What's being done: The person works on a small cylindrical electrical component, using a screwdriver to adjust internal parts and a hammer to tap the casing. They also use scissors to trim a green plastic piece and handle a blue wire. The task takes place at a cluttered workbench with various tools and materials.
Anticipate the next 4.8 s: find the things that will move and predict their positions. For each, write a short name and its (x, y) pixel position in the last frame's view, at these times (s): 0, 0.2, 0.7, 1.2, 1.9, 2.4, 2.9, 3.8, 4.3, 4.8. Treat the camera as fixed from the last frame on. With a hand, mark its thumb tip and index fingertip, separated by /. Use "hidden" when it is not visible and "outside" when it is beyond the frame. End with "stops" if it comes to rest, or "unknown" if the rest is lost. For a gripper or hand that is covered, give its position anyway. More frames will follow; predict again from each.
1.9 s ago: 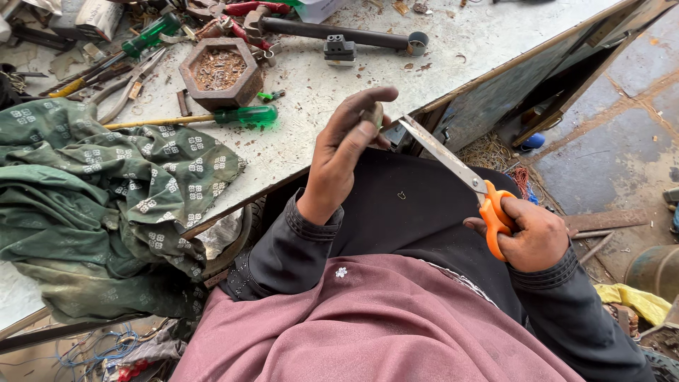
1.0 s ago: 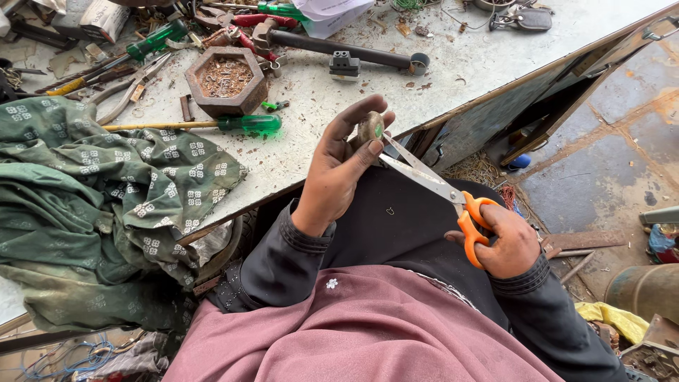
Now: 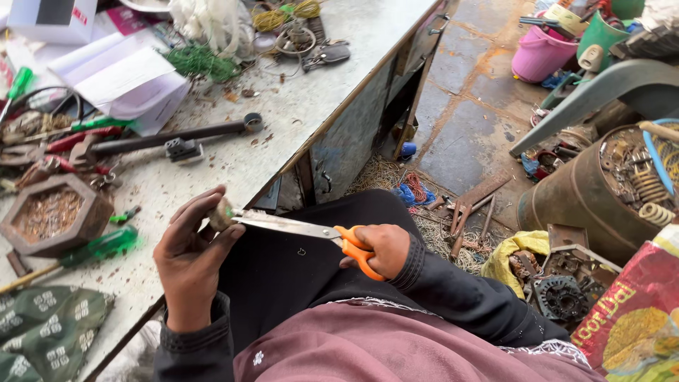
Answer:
orange-handled scissors: (329, 233) (327, 234) (331, 216) (319, 192) (276, 193) (308, 164) (307, 165) (379, 169) (376, 171) (373, 173)
small round metal component with green centre: (221, 214) (218, 215) (183, 220) (121, 245) (40, 307) outside (155, 260) (225, 218) stops
left hand: (240, 230)/(217, 196) (233, 229)/(212, 195) (182, 231)/(172, 205) (125, 259)/(103, 230) (49, 320)/(5, 295) outside (151, 269)/(151, 236) (229, 226)/(223, 196) (231, 225)/(225, 194) (229, 223)/(223, 189)
right hand: (343, 258)/(357, 249) (342, 262)/(353, 249) (343, 259)/(353, 234) (349, 240)/(348, 224) (322, 228)/(314, 207) (344, 197)/(341, 175) (343, 207)/(341, 180) (403, 215)/(407, 187) (403, 215)/(405, 190) (402, 219)/(404, 192)

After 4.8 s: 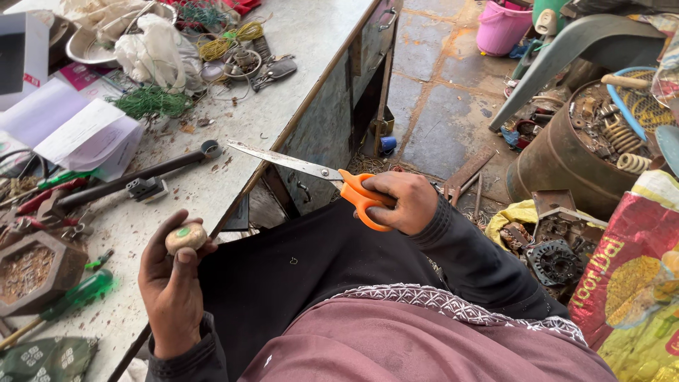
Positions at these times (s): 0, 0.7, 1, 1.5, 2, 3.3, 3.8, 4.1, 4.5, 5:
orange-handled scissors: (326, 173) (296, 224) (297, 224) (293, 210) (291, 205) (113, 142) outside stops
small round metal component with green centre: (186, 238) (189, 227) (186, 230) (167, 232) (174, 232) (10, 247) (7, 256) (2, 255) (3, 250) (11, 250)
hammer with dark metal handle: (117, 184) (117, 184) (117, 184) (117, 184) (117, 184) (117, 184) (61, 173) outside outside outside
left hand: (187, 247)/(180, 214) (205, 246)/(172, 203) (213, 244)/(170, 204) (200, 237)/(153, 210) (197, 239)/(165, 207) (29, 256)/outside (10, 265)/outside (8, 267)/outside (16, 261)/outside (31, 258)/outside
right hand: (365, 212)/(363, 185) (376, 230)/(362, 202) (374, 231)/(361, 202) (373, 217)/(361, 190) (371, 211)/(360, 184) (208, 101)/(204, 87) (110, 161)/(105, 148) (42, 173)/(10, 158) (67, 199)/(27, 196) (46, 185)/outside

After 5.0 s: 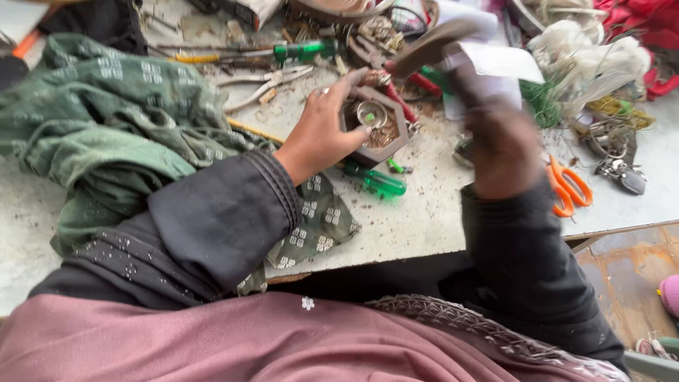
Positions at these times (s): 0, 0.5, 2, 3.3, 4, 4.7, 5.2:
small round metal component with green centre: (370, 115) (381, 112) (383, 114) (397, 95) (420, 260) (484, 356) (221, 173)
hammer with dark metal handle: (467, 80) (485, 84) (502, 89) (449, 148) (466, 172) stops
left hand: (366, 131)/(364, 69) (365, 128)/(369, 69) (369, 140)/(371, 68) (384, 95)/(396, 93) (407, 266)/(411, 252) (481, 364)/(477, 345) (217, 154)/(225, 150)
right hand: (468, 122)/(446, 82) (490, 113)/(492, 75) (488, 119)/(472, 125) (457, 167)/(441, 127) (461, 297)/(481, 264) (552, 377)/(567, 366) (501, 313)/(506, 295)

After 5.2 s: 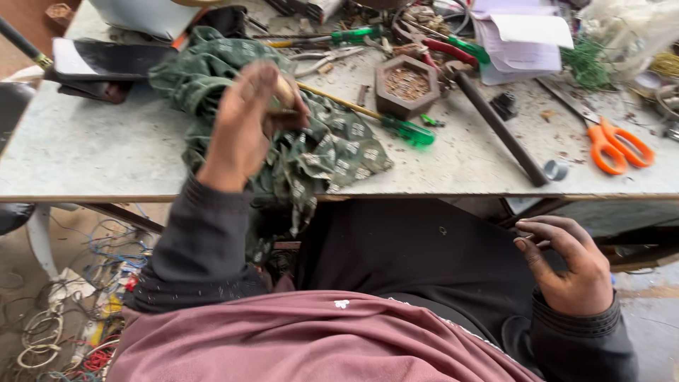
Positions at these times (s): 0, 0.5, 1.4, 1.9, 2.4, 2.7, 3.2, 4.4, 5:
small round metal component with green centre: (281, 93) hidden hidden hidden hidden hidden hidden (510, 202) (515, 223)
green patterned cloth: (271, 133) (263, 124) (145, 91) (252, 59) (347, 110) (399, 146) stops
small green screwdriver with yellow collar: hidden hidden (207, 35) hidden hidden hidden hidden (508, 240) (495, 254)
left hand: (279, 77)/(285, 80) (249, 89)/(251, 76) (95, 90)/(50, 75) (236, 120)/(221, 103) (308, 115)/(299, 99) (298, 120)/(289, 105) (329, 139)/(321, 123) (535, 202)/(540, 203) (537, 231)/(536, 233)
right hand: (519, 242)/(523, 223) (469, 213)/(471, 195) (469, 210)/(470, 196) (474, 214)/(477, 200) (482, 232)/(485, 220) (509, 242)/(514, 230) (506, 256)/(514, 240) (591, 315)/(621, 283) (572, 309)/(575, 280)

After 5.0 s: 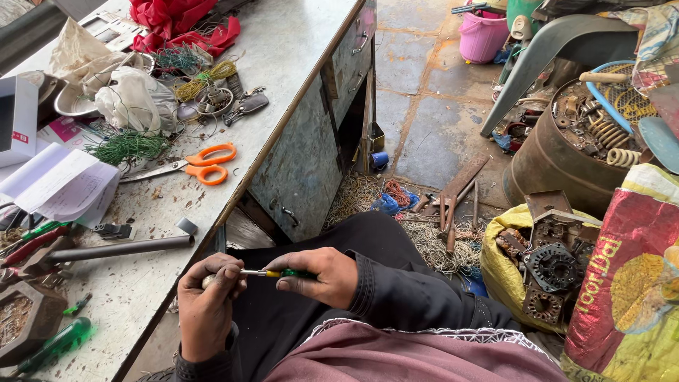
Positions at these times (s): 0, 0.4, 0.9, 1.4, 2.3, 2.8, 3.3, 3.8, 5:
small round metal component with green centre: (213, 282) (235, 283) (237, 281) (238, 279) (251, 274) (234, 262) (221, 273) (218, 273) (224, 279)
small green screwdriver with yellow collar: (274, 274) (277, 270) (275, 268) (284, 263) (295, 260) (294, 257) (283, 269) (282, 273) (296, 266)
left hand: (229, 266)/(234, 265) (260, 270)/(263, 265) (261, 267)/(263, 262) (266, 266)/(266, 260) (274, 265)/(277, 258) (222, 250)/(240, 234) (197, 253)/(209, 242) (193, 253)/(213, 243) (215, 257)/(227, 222)
right hand: (279, 288)/(265, 268) (282, 284)/(276, 260) (277, 285)/(270, 255) (284, 281)/(275, 254) (289, 277)/(276, 248) (288, 273)/(266, 250) (281, 288)/(253, 268) (282, 289)/(250, 273) (293, 289)/(263, 275)

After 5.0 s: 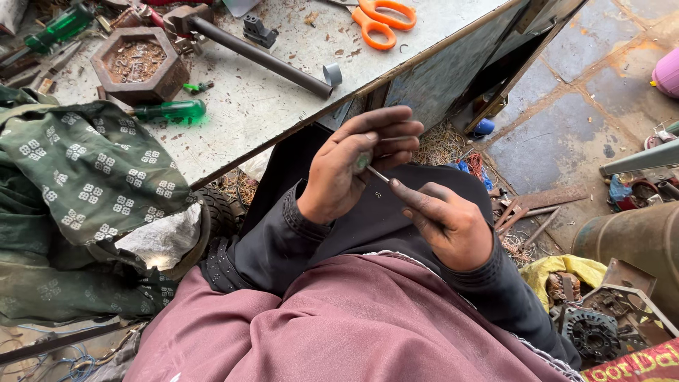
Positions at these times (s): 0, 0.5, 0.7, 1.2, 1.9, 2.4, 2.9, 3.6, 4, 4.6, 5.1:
small round metal component with green centre: (361, 161) (367, 172) (364, 166) (358, 152) (349, 135) (356, 152) (349, 149) (339, 143) (338, 137) hidden hidden
small green screwdriver with yellow collar: (404, 193) (408, 199) (404, 196) (388, 190) (398, 181) (402, 178) (413, 177) (405, 171) (392, 178) stops
left hand: (368, 135)/(403, 108) (379, 150)/(415, 126) (375, 143)/(408, 118) (364, 140)/(395, 120) (349, 111)/(351, 98) (358, 116)/(368, 111) (379, 138)/(384, 136) (339, 105)/(354, 96) (316, 92)/(343, 94) (364, 122)/(370, 116) (361, 121)/(376, 118)
right hand: (406, 214)/(394, 183) (417, 221)/(397, 189) (410, 218)/(395, 185) (408, 213)/(382, 178) (391, 202)/(390, 162) (395, 198)/(395, 160) (401, 193)/(404, 155) (400, 196)/(398, 160) (390, 200)/(383, 167) stops

